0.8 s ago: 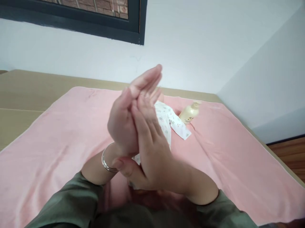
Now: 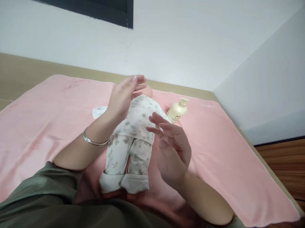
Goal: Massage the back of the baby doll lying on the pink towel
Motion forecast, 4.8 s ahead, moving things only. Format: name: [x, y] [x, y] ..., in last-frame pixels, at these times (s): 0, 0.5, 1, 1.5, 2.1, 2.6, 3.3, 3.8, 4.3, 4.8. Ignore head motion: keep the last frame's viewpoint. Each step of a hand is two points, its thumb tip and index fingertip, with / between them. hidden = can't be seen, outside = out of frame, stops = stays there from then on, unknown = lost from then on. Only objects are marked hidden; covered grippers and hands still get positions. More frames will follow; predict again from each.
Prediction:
baby doll in white patterned pajamas: [135, 132] [132, 133] [132, 132] [133, 134] [132, 133] [132, 132] [134, 133] [132, 133] [130, 134] [133, 134]
left hand: [135, 74]/[145, 78] [130, 101]/[134, 98] [130, 104]/[134, 100] [129, 104]/[133, 99] [129, 104]/[134, 99] [130, 104]/[134, 100] [128, 106]/[133, 100] [130, 106]/[134, 98] [131, 105]/[136, 99] [134, 111]/[138, 101]
right hand: [159, 139]/[154, 124] [130, 121]/[126, 120] [134, 113]/[133, 104] [134, 113]/[132, 103] [134, 112]/[133, 103] [134, 112]/[134, 102] [139, 107]/[145, 98] [132, 111]/[130, 101] [130, 118]/[134, 106] [139, 106]/[142, 97]

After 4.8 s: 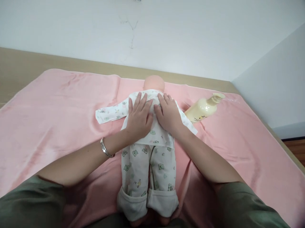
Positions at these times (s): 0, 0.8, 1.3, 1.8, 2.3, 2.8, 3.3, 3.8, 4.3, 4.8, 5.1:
left hand: [149, 112]/[153, 100] [145, 103]/[145, 93] [148, 106]/[147, 95] [148, 106]/[147, 95] [148, 105]/[148, 97] [149, 106]/[149, 96] [148, 103]/[147, 97] [150, 103]/[147, 95] [148, 102]/[152, 93] [150, 108]/[149, 96] [148, 102]/[153, 98]
right hand: [155, 106]/[156, 94] [148, 121]/[148, 106] [155, 109]/[159, 96] [155, 109]/[159, 97] [154, 110]/[159, 102] [152, 104]/[158, 94] [154, 106]/[158, 96] [155, 107]/[157, 101] [153, 111]/[155, 102] [154, 107]/[156, 94] [151, 114]/[152, 101]

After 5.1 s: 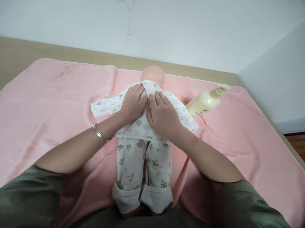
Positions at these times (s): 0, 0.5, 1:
left hand: [145, 94]/[151, 90] [145, 98]/[148, 88] [147, 101]/[149, 90]
right hand: [148, 107]/[150, 93] [151, 103]/[155, 89] [152, 100]/[156, 87]

